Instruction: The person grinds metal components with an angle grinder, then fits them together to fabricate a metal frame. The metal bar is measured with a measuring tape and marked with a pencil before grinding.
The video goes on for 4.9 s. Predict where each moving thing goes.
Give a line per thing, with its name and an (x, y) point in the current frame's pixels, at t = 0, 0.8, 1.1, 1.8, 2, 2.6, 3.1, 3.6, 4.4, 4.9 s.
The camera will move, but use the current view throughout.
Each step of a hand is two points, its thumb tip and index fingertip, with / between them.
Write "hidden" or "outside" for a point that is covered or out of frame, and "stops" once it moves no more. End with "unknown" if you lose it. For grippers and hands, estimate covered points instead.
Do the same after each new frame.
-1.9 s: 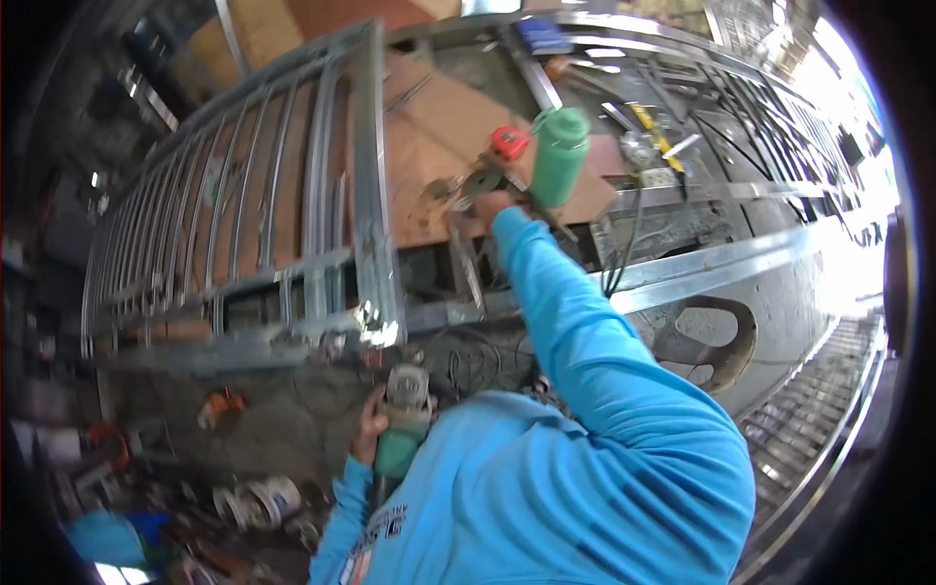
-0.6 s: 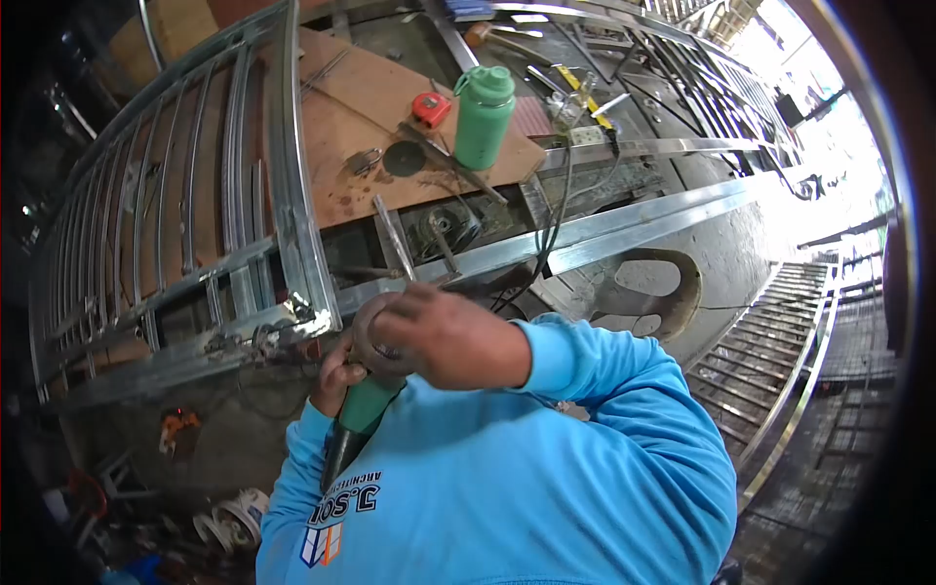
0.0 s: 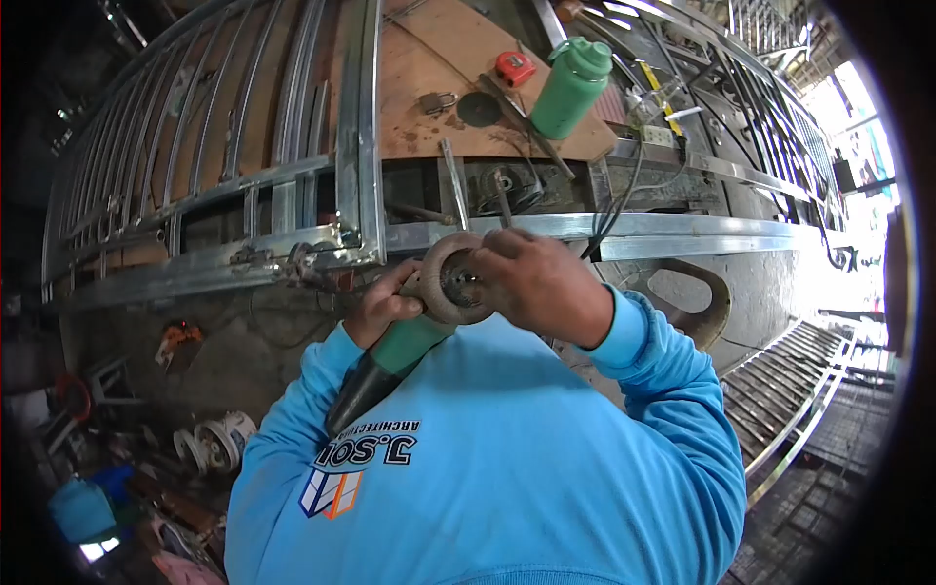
green angle grinder: (405, 341) (405, 352) (408, 343) (520, 267) (624, 226) (760, 293) (745, 309) (740, 296) (738, 294) (732, 294)
round brown flap disc: (459, 278) (451, 315) (476, 295) (612, 203) (661, 147) (788, 270) (767, 290) (759, 269) stops
black power plug with cord: (639, 135) (639, 135) (639, 135) (671, 139) (678, 141) (697, 144) (671, 139) (636, 117) (646, 132) (650, 130)
left hand: (416, 306)/(440, 268) (412, 314)/(435, 277) (423, 311)/(449, 278) (538, 222)/(557, 190) (632, 179)/(642, 149) (687, 162)/(691, 160) (678, 141)/(678, 131) (644, 116)/(642, 112) (653, 130)/(654, 126) (651, 128)/(652, 122)
right hand: (486, 294)/(472, 271) (452, 351)/(420, 280) (468, 335)/(513, 272) (582, 200)/(636, 155) (700, 210)/(658, 183) (775, 303)/(754, 273) (758, 313)/(741, 291) (755, 294)/(733, 281) (753, 293)/(730, 281) (745, 290)/(726, 282)

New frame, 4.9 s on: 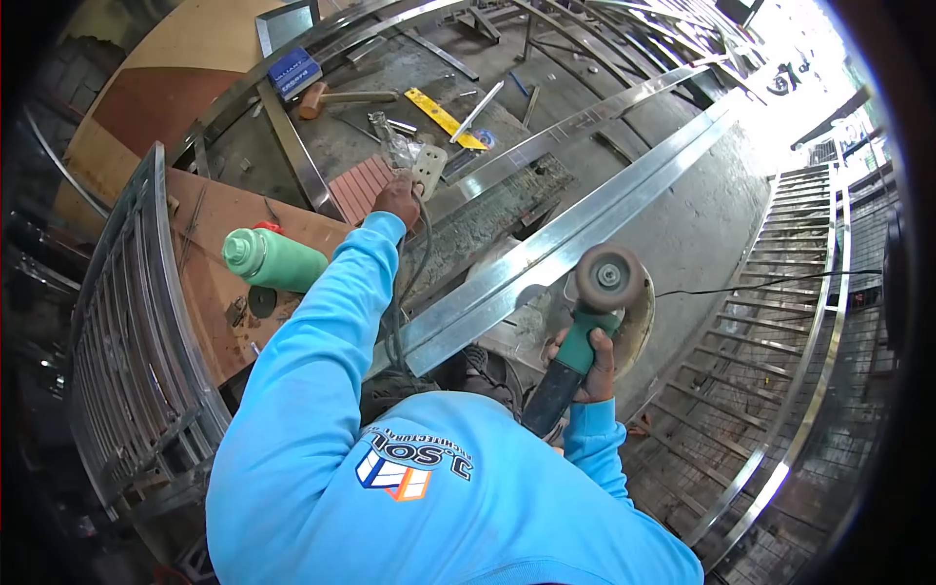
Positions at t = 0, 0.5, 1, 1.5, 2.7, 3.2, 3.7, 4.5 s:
green angle grinder: (579, 345) (577, 345) (557, 307) (364, 397) (326, 469) (333, 451) (327, 464) (330, 456)
round brown flap disc: (608, 276) (594, 273) (602, 224) (395, 307) (328, 411) (334, 385) (323, 412) hidden
left hand: (411, 188)/(412, 178) (424, 186)/(418, 180) (502, 275)/(508, 243) (349, 362)/(408, 335) (302, 443)/(348, 426) (308, 420)/(344, 391) (304, 426)/(340, 399) (310, 420)/(342, 384)
right hand: (598, 331)/(567, 330) (593, 330)/(566, 327) (590, 291)/(542, 287) (383, 388)/(359, 381) (357, 486)/(369, 434) (396, 465)/(402, 425) (317, 489)/(273, 405) (313, 484)/(282, 402)

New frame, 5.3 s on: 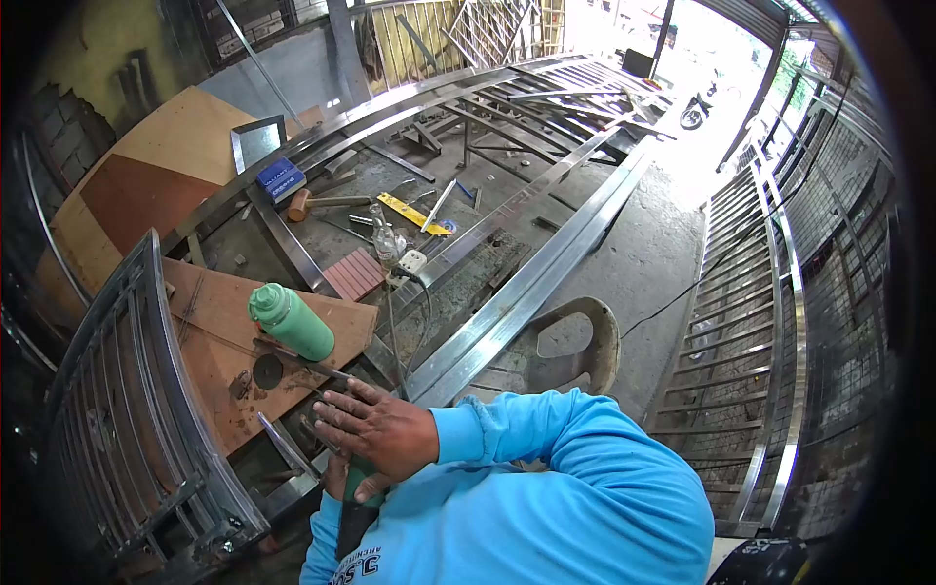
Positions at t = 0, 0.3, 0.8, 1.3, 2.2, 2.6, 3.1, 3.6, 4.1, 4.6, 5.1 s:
green angle grinder: (361, 483) (358, 485) (362, 484) (370, 486) (369, 489) (367, 473) (419, 356) (541, 328) (549, 322) (540, 328) (552, 307)
round brown flap disc: hidden hidden hidden (354, 435) (376, 429) (361, 413) (405, 266) (558, 269) (553, 271) (540, 280) (547, 241)
black power plug with cord: (401, 271) (401, 271) (401, 271) (401, 271) (401, 271) (401, 271) (402, 273) (403, 275) (374, 267) (382, 283) (395, 287)
left hand: (339, 447)/(356, 413) (338, 449)/(355, 415) (341, 446)/(357, 414) (348, 450)/(362, 421) (355, 456)/(381, 423) (351, 435)/(353, 399) (386, 324)/(378, 294) (404, 289)/(410, 277) (383, 261)/(378, 253) (393, 270)/(389, 270) (400, 291)/(394, 271)
right hand: (365, 495)/(322, 420) (363, 496)/(316, 419) (361, 493)/(316, 421) (349, 453)/(336, 399) (406, 445)/(384, 409) (353, 430)/(330, 390) (439, 324)/(409, 326) (550, 331)/(526, 322) (553, 319)/(539, 322) (545, 327)/(531, 337) (564, 291)/(538, 296)

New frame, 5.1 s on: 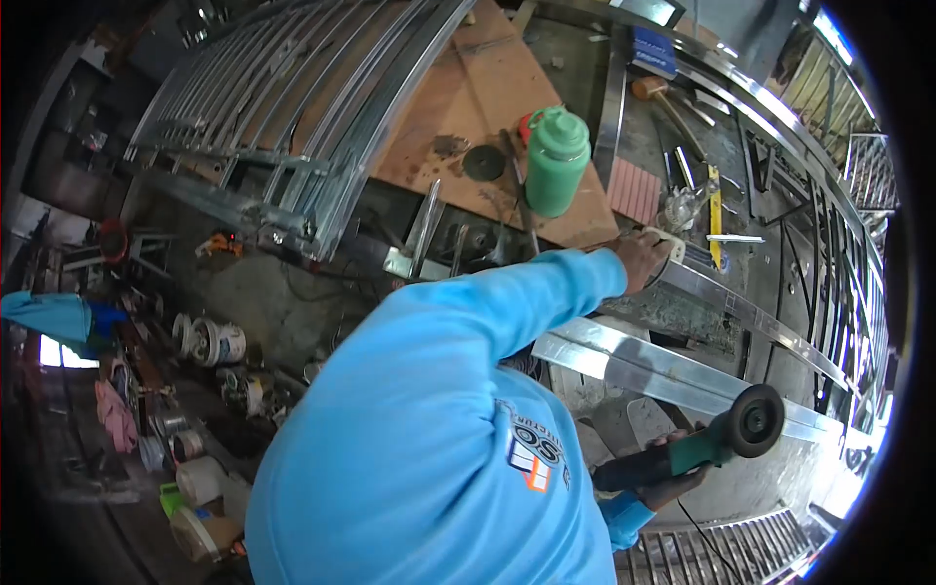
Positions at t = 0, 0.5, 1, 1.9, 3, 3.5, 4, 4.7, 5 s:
green angle grinder: (690, 450) (639, 434) (491, 476) (577, 505) (628, 418) (601, 397) (626, 406) (638, 416) (626, 407)
round brown flap disc: (755, 420) (708, 363) (540, 414) (594, 453) (617, 373) (586, 356) (618, 365) (634, 374) (622, 364)
metal piece with two prongs: (431, 234) (423, 246) (387, 231) (580, 341) (602, 338) (609, 335) (603, 340) stops
left hand: (653, 265)/(669, 247) (446, 306)/(438, 286) (367, 243)/(370, 242) (574, 304)/(570, 317) (613, 315)/(602, 312) (612, 321)/(604, 317) (610, 322)/(602, 316) (611, 314)/(598, 312) (613, 315)/(597, 312)
right hand: (709, 460)/(699, 428) (675, 460)/(648, 399) (485, 498)/(531, 450) (572, 494)/(619, 490) (608, 406)/(662, 387) (576, 393)/(625, 368) (603, 400)/(657, 382) (621, 406)/(670, 396) (605, 398)/(656, 385)

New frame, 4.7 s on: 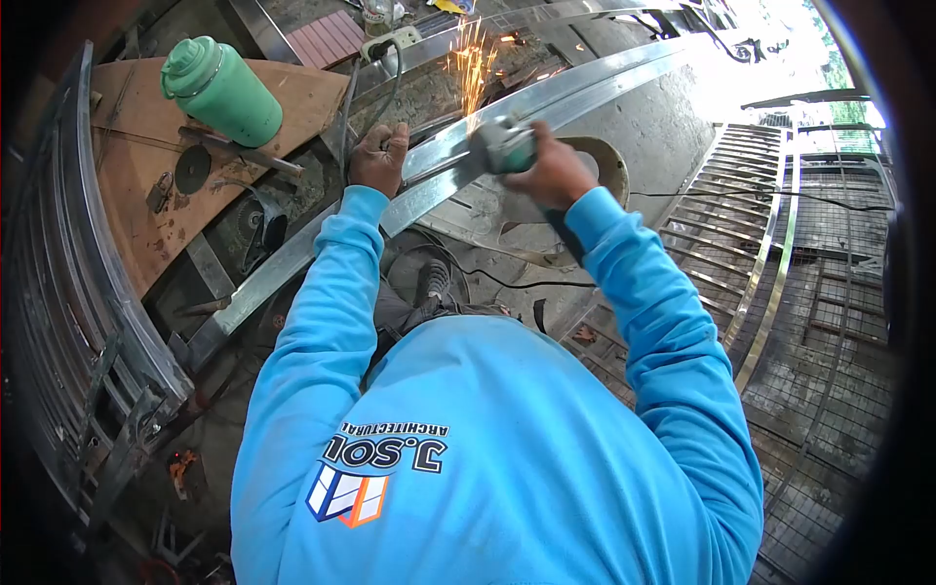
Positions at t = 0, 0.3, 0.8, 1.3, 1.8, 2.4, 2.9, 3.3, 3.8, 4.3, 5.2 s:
green angle grinder: (532, 170) (512, 175) (550, 165) (487, 200) (501, 187) (490, 173) (582, 150) (556, 151) (568, 160) (551, 181) (596, 170)
round brown flap disc: (484, 146) (463, 151) (509, 136) (445, 166) (454, 161) (445, 159) (538, 133) (509, 135) (518, 141) (508, 158) (559, 148)
metal piece with two prongs: (427, 158) (423, 156) (429, 155) (423, 153) (422, 159) (421, 152) (452, 156) (457, 181) (459, 174) (448, 170) (467, 189)
left hand: (405, 130)/(396, 143) (406, 128)/(394, 143) (405, 129)/(395, 142) (406, 128)/(395, 144) (403, 128)/(393, 151) (405, 130)/(395, 147) (432, 173)/(414, 161) (445, 212)/(441, 193) (440, 207)/(435, 185) (436, 177)/(423, 160) (449, 226)/(437, 213)
right hand: (507, 179)/(537, 126) (486, 189)/(513, 132) (524, 170)/(561, 118) (470, 223)/(496, 158) (479, 207)/(507, 145) (474, 194)/(496, 128) (559, 157)/(588, 116) (536, 165)/(558, 112) (546, 175)/(569, 123) (531, 194)/(558, 138) (577, 177)/(609, 140)

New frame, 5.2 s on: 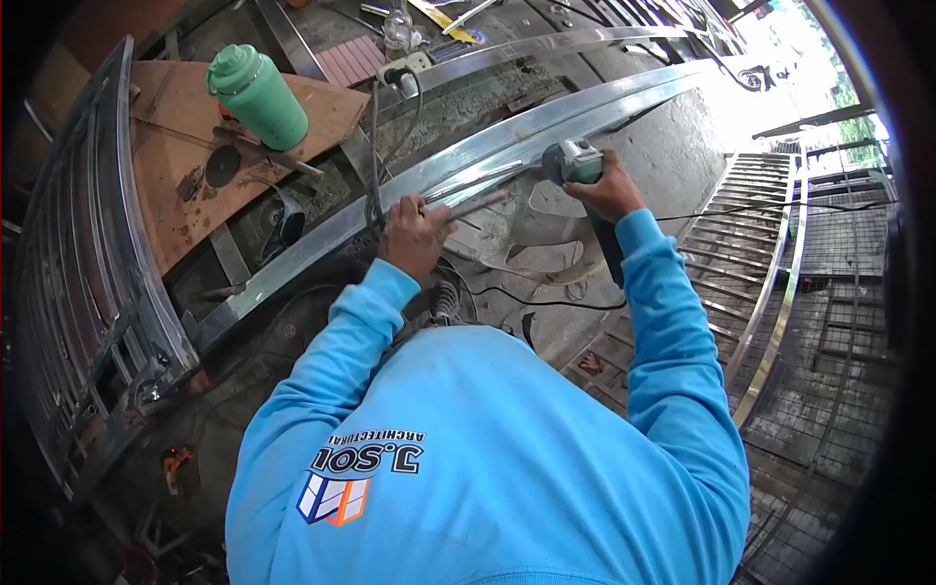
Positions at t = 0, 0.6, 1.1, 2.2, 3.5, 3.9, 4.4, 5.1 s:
green angle grinder: (589, 183) (507, 192) (523, 187) (475, 192) (503, 195) (492, 197) (571, 198) (572, 198)
round brown flap disc: (554, 162) (462, 182) (480, 178) (428, 183) (457, 185) (444, 186) (528, 181) (527, 183)
metal piece with two prongs: (468, 196) (438, 214) (442, 215) (434, 222) (436, 217) (435, 217) (451, 209) (456, 202)
left hand: (450, 230)/(440, 217) (442, 248)/(435, 234) (438, 245)/(434, 235) (436, 249)/(431, 238) (430, 242)/(428, 232) (429, 243)/(428, 230) (429, 237)/(427, 227) (438, 229)/(429, 222)
right hand: (571, 188)/(602, 155) (488, 209)/(507, 153) (506, 205)/(526, 147) (461, 217)/(472, 154) (503, 219)/(493, 158) (491, 220)/(474, 158) (554, 213)/(568, 162) (558, 216)/(566, 159)

